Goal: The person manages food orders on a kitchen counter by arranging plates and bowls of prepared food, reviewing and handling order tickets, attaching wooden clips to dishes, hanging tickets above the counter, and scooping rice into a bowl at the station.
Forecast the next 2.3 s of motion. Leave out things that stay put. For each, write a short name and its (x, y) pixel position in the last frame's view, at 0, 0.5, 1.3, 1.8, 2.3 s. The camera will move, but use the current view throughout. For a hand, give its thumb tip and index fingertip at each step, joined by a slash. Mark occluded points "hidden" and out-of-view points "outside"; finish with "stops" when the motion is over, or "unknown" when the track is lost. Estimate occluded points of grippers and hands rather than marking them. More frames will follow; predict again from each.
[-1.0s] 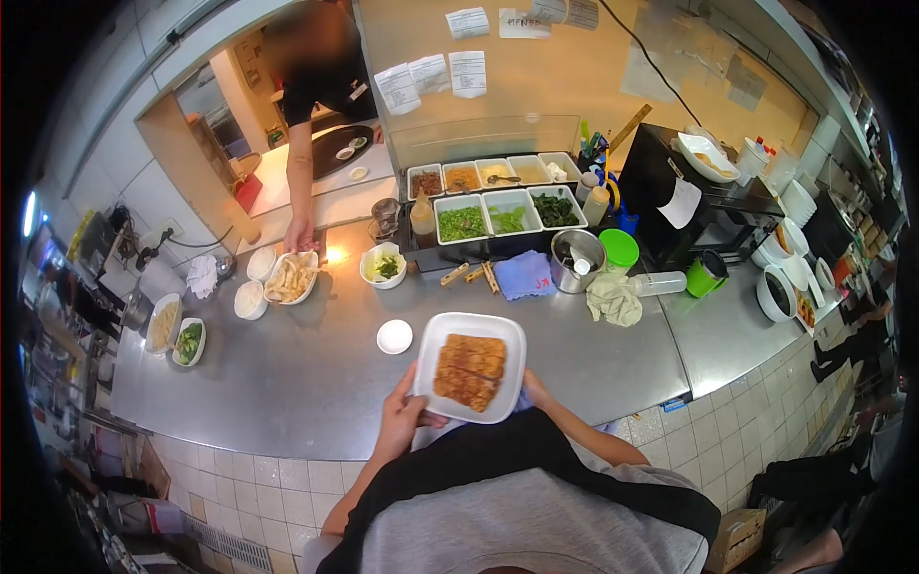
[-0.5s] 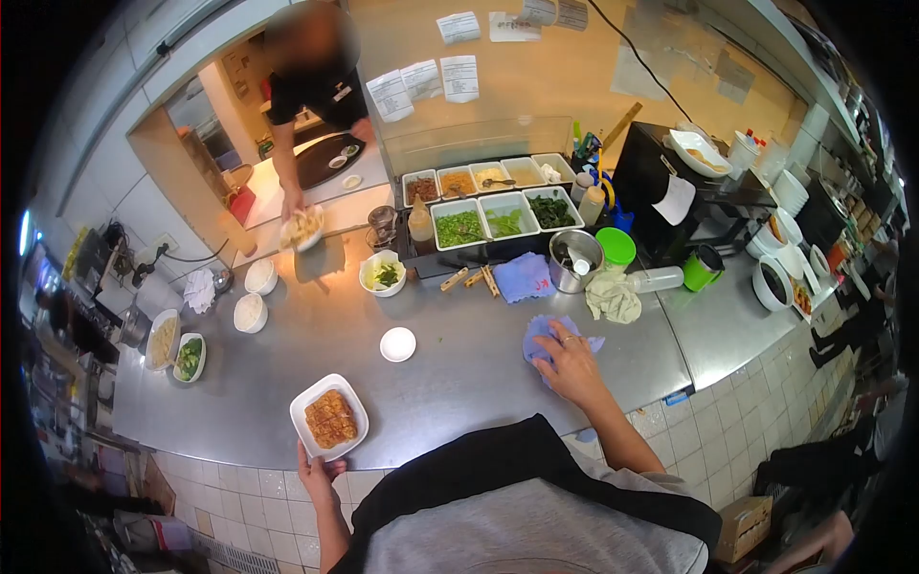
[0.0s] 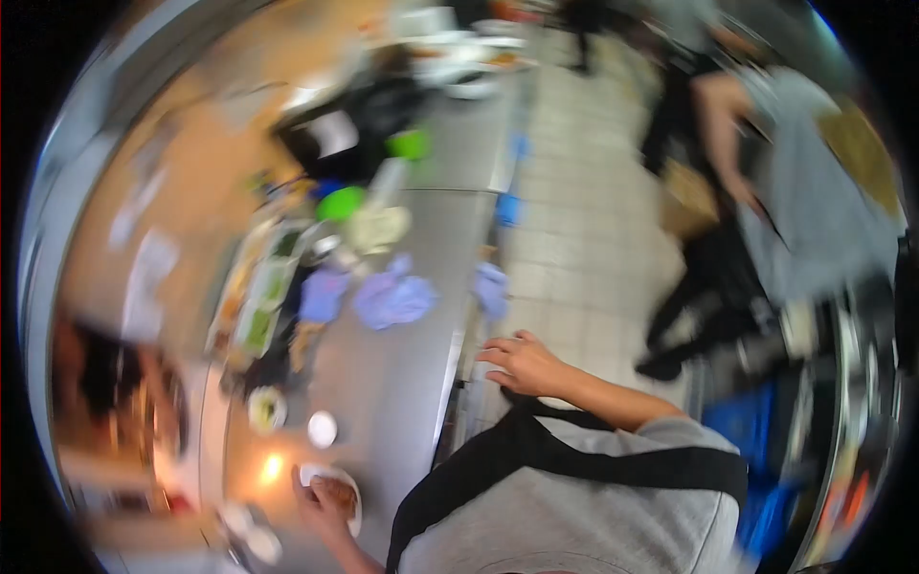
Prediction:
left hand: (323, 482)/(302, 470) (668, 413)/(660, 412) unknown
right hand: (491, 380)/(481, 361) (717, 458)/(723, 446) (828, 449)/(833, 445) (879, 397)/(879, 396) (879, 390)/(878, 390)

